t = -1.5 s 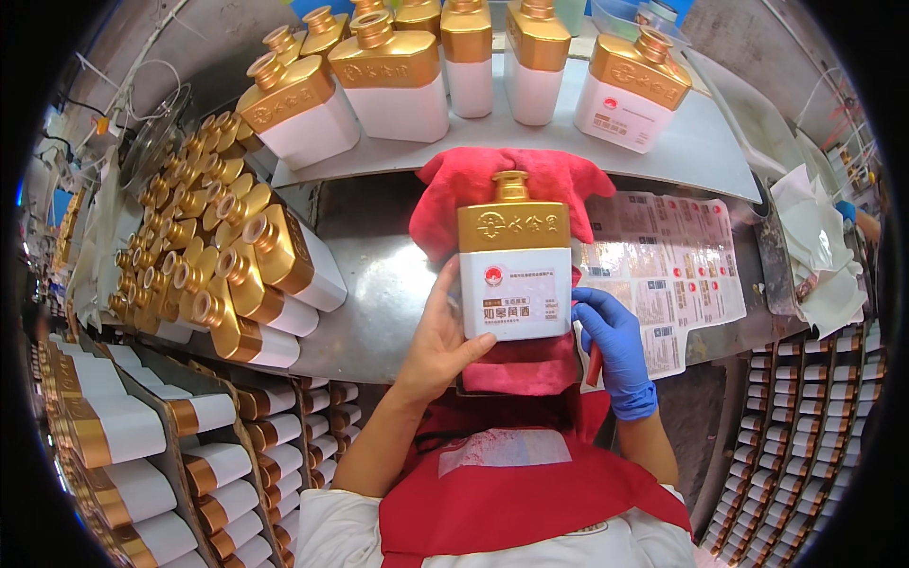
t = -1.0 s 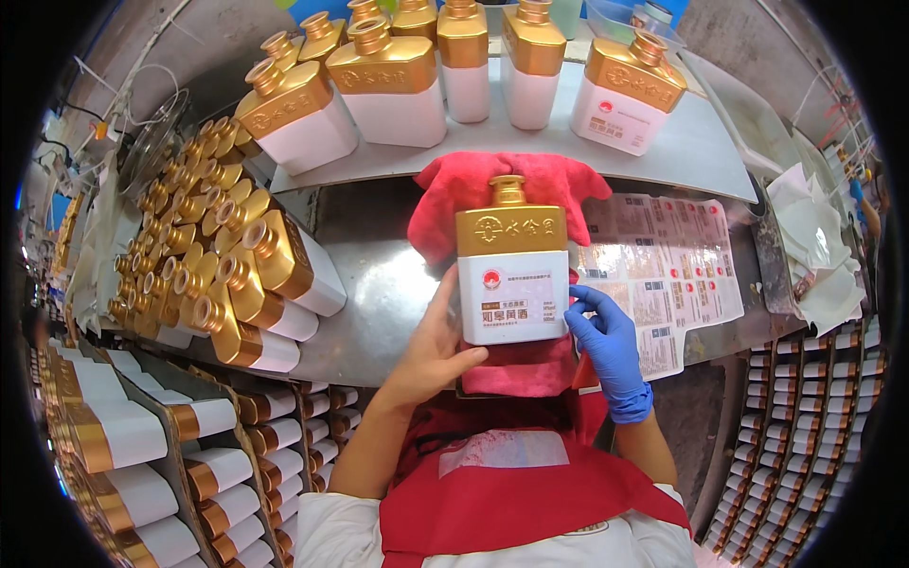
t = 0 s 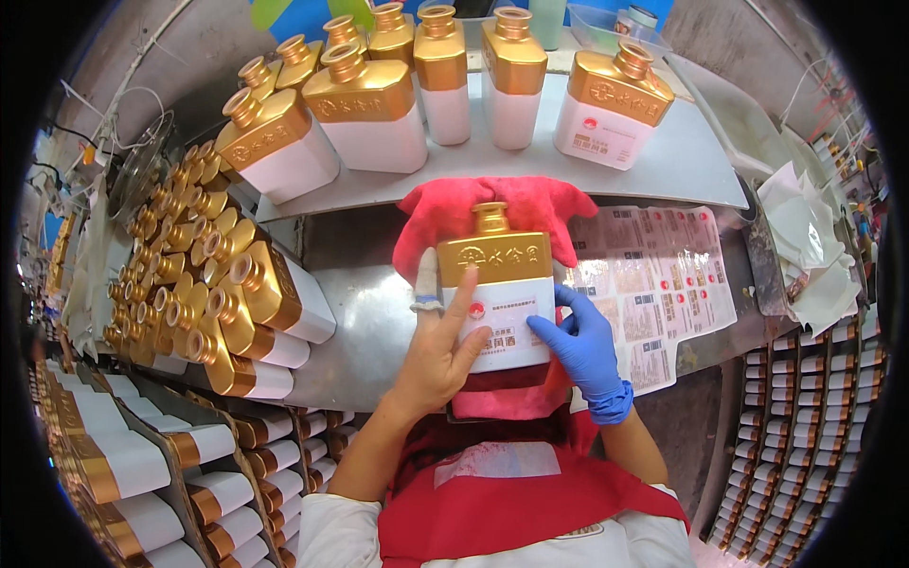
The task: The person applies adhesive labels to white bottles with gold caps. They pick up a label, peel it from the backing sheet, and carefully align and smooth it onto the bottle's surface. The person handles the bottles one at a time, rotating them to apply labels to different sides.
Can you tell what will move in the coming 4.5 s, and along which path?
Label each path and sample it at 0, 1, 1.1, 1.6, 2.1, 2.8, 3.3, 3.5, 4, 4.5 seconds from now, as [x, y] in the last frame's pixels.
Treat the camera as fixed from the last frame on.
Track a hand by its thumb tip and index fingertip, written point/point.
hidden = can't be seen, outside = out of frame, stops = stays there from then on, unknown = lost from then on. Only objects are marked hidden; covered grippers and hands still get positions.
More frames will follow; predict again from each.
clear label with red logo: [503, 324] [521, 326] [524, 325] [602, 323] [650, 350] [594, 406] [603, 374] stops
small red scraper: hidden [566, 383] [570, 385] [628, 394] [667, 413] [632, 445] [624, 420] [628, 432] [606, 451] hidden
left hand: [485, 332]/[474, 270] [489, 327]/[451, 251] [485, 332]/[441, 255] [496, 364]/[444, 282] [477, 341]/[442, 280] [480, 346]/[440, 282] [488, 354]/[440, 283] [477, 354]/[437, 284] [495, 379]/[434, 299] [498, 358]/[468, 301]
right hand: [528, 327]/[549, 291] [550, 337]/[559, 331] [549, 338]/[559, 334] [616, 343]/[626, 339] [660, 369]/[665, 366] [613, 413]/[618, 409] [627, 381]/[640, 385] [633, 390]/[646, 366] [607, 411]/[611, 376] [551, 383]/[561, 331]

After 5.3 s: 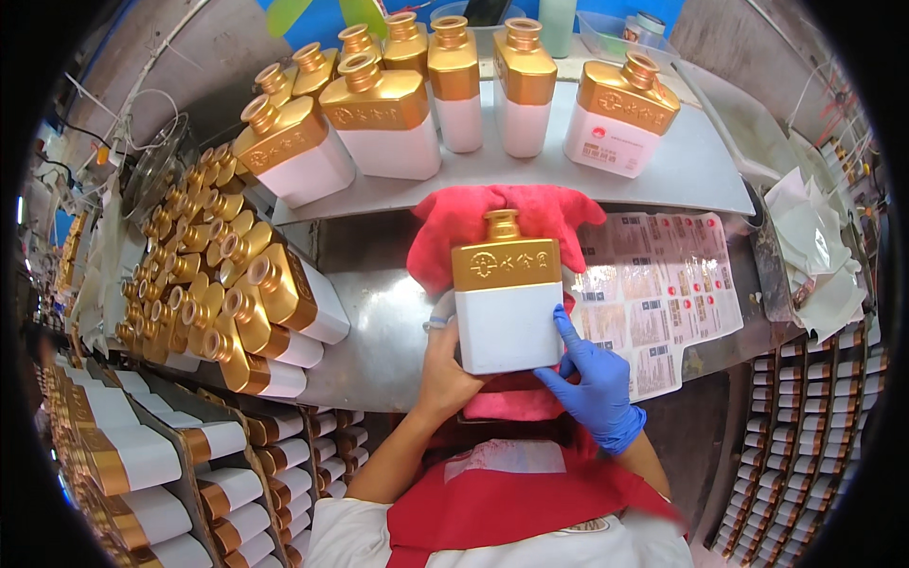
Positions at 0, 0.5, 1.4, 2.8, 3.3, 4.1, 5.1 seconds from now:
white bottle with gold top: [508, 302] [507, 301] [518, 296] [507, 289] stops
left hand: [512, 361]/[483, 309] [511, 370]/[472, 303] [577, 542]/[574, 522] [497, 357]/[449, 303] [496, 355]/[445, 281] [474, 338]/[448, 272] [498, 345]/[467, 329]
right hand: [542, 371]/[558, 310] [545, 372]/[560, 312] [611, 371]/[616, 340] [548, 316]/[553, 265] [549, 317]/[553, 280] [549, 316]/[554, 286] [560, 329]/[575, 283]

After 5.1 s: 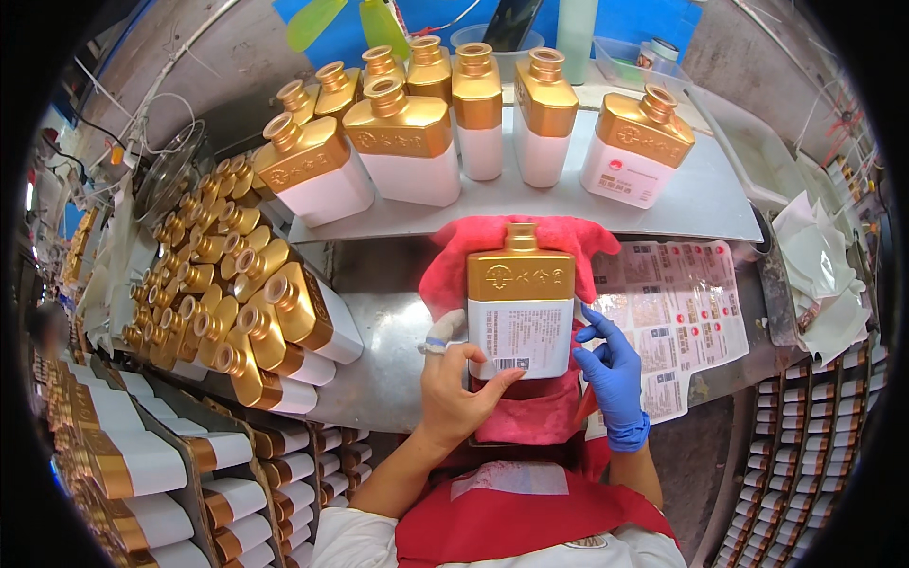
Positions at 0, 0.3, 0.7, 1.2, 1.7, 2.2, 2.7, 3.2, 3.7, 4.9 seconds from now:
clear label with text and barcode: [523, 338] [520, 340] [519, 339] [516, 340] [516, 339] [516, 342] [520, 343] [565, 380] [618, 421] [725, 338]
small red scraper: [588, 405] [590, 407] [592, 410] [595, 413] [597, 413] [604, 413] [597, 416] hidden hidden [724, 393]
left hand: [511, 371]/[481, 355] [495, 363]/[483, 362] [488, 364]/[479, 362] [475, 365]/[464, 347] [494, 371]/[474, 360] [491, 372]/[484, 372] [505, 371]/[472, 331] [551, 391]/[572, 378] [592, 434]/[605, 382] [546, 406]/[562, 374]

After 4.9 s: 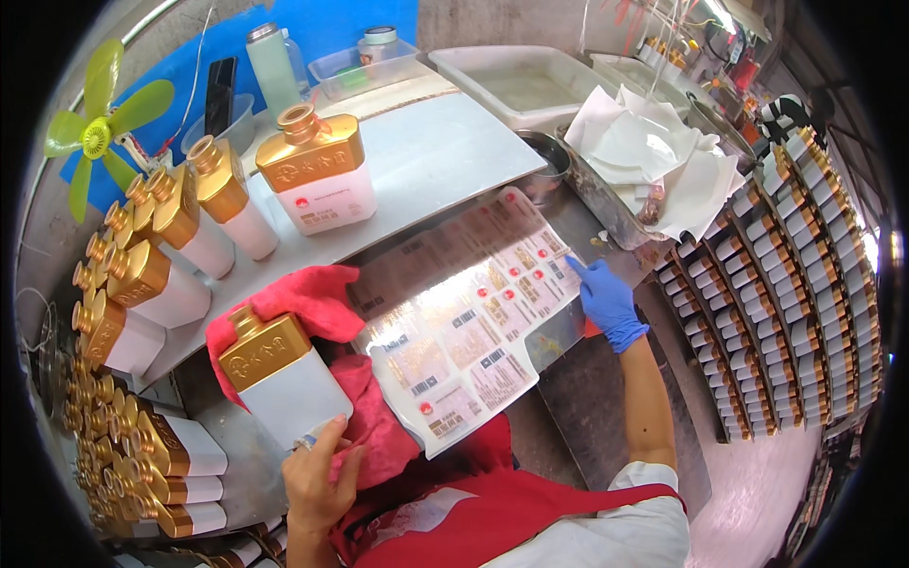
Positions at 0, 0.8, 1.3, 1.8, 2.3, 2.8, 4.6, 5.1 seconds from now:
white bottle with gold top: [286, 381] [298, 371] [305, 427] [299, 431] [558, 492] [535, 391] hidden hidden
small red scraper: [591, 327] [587, 334] [533, 391] [421, 483] [638, 524] [539, 428] [550, 401] [517, 413]
left hand: [356, 450]/[341, 421] [261, 393]/[254, 374] [320, 453]/[283, 400] [320, 464]/[284, 408] [359, 475]/[320, 414] [298, 414]/[292, 389] outside [414, 527]/[434, 496]
right hand: [587, 282]/[576, 261] [574, 284]/[564, 252] [329, 451]/[285, 424] [323, 472]/[320, 447] [587, 494]/[597, 480] [534, 400]/[536, 402] [554, 395]/[556, 383] [567, 408]/[564, 408]

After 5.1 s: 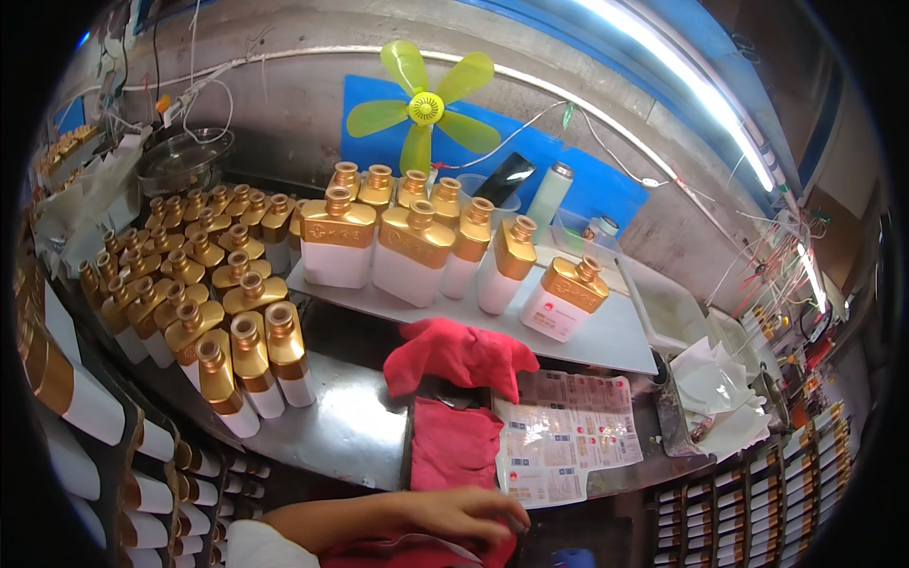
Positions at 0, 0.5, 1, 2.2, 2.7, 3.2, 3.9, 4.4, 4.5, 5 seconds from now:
white bottle with gold top: [507, 267] [507, 267] [527, 266] [457, 411] [453, 404] [448, 396] [434, 396] [429, 395] [424, 397] [387, 412]
small red scraper: [531, 529] [528, 485] [546, 495] hidden hidden [541, 486] [608, 476] [660, 421] [659, 407] [650, 393]
left hand: [504, 531]/[525, 518] [543, 240]/[527, 229] [547, 240]/[532, 227] [443, 413]/[422, 366] [441, 408]/[420, 362] [442, 403]/[421, 354] [425, 400]/[408, 362] [425, 399]/[407, 366] [421, 399]/[403, 366] [389, 409]/[368, 377]
right hand: [562, 548]/[557, 548] [510, 442]/[505, 427] [524, 456]/[520, 438] [484, 417]/[484, 403] [481, 412]/[479, 401] [534, 440]/[528, 446] [613, 435]/[600, 437] [667, 389]/[662, 392] [667, 375]/[667, 375] [639, 372]/[639, 372]

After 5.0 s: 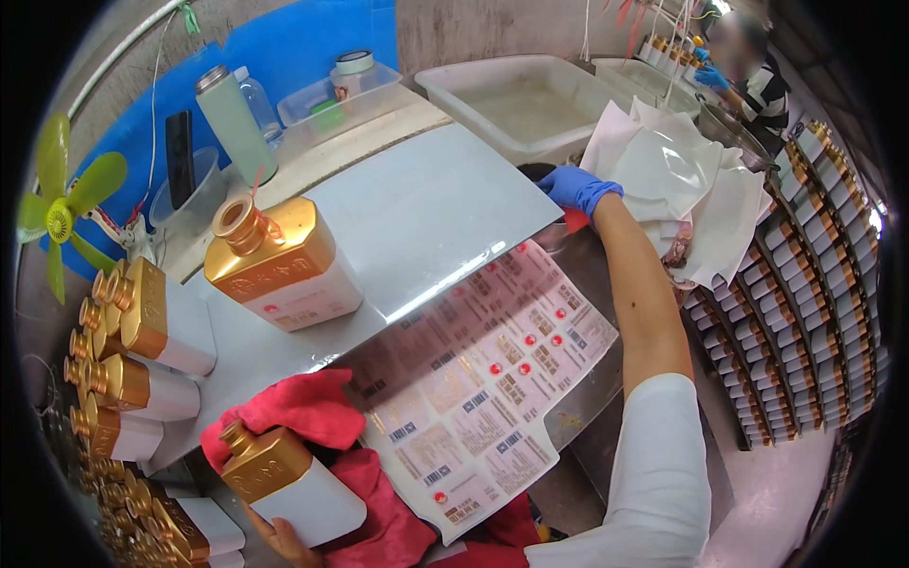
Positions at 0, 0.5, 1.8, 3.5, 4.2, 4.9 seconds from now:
white bottle with gold top: [293, 491] [290, 474] [298, 472] [297, 470] [297, 468] [285, 488]
clear label with text and barcode: [517, 459] [517, 459] [517, 459] [516, 462] [533, 448] [316, 533]
small red scraper: [575, 219] [623, 395] [549, 521] [576, 498] [557, 491] hidden
left hand: [275, 515]/[243, 493] [273, 507]/[246, 480] [285, 502]/[254, 470] [282, 495]/[258, 464] [286, 496]/[257, 467] [252, 519]/[237, 463]
right hand: [541, 203]/[543, 198] [554, 355]/[547, 349] [552, 479]/[520, 462] [552, 453]/[557, 451] [550, 445]/[550, 448] [337, 525]/[324, 495]

